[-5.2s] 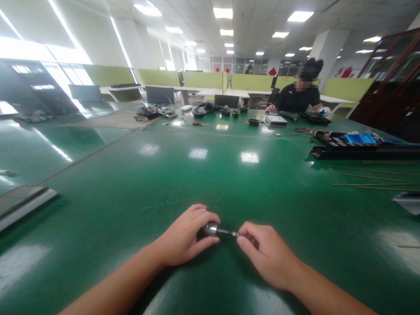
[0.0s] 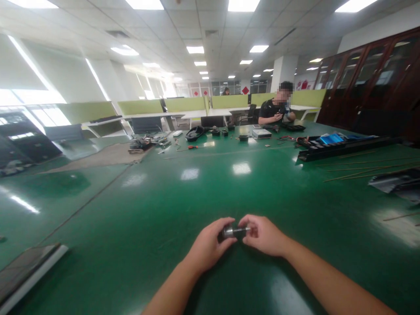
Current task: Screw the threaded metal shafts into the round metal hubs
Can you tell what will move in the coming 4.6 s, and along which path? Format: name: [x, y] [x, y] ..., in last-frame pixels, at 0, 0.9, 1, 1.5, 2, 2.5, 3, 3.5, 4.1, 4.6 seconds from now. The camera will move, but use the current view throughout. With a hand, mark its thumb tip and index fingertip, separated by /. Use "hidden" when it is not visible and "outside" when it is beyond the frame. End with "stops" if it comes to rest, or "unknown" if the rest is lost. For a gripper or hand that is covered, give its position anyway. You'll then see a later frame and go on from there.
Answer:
left hand: [232, 241]/[234, 224] [235, 241]/[237, 230] [235, 241]/[237, 230] [235, 240]/[236, 228] [237, 241]/[237, 230] [236, 243]/[236, 230] [239, 247]/[238, 234] [240, 248]/[240, 235] [237, 246]/[237, 233] [235, 245]/[235, 232]
right hand: [246, 242]/[239, 231] [245, 241]/[238, 233] [244, 241]/[238, 233] [245, 242]/[238, 232] [244, 241]/[238, 233] [244, 242]/[237, 234] [242, 244]/[240, 242] [244, 245]/[243, 244] stops

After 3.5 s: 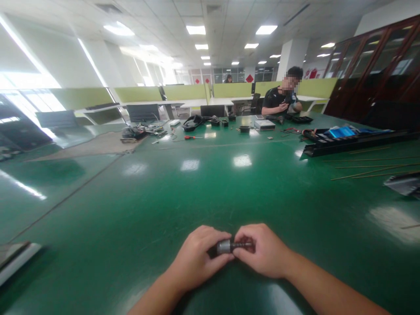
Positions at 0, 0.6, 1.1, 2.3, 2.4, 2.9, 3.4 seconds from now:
round metal hub with threaded shaft: [228, 246] [226, 245] [223, 243] [219, 240] stops
left hand: [232, 256]/[233, 241] [229, 254]/[230, 239] [226, 252]/[227, 238] [222, 248]/[223, 235] stops
right hand: [237, 253]/[236, 251] [237, 251]/[237, 250] [238, 248]/[238, 248] [239, 245]/[241, 246] stops

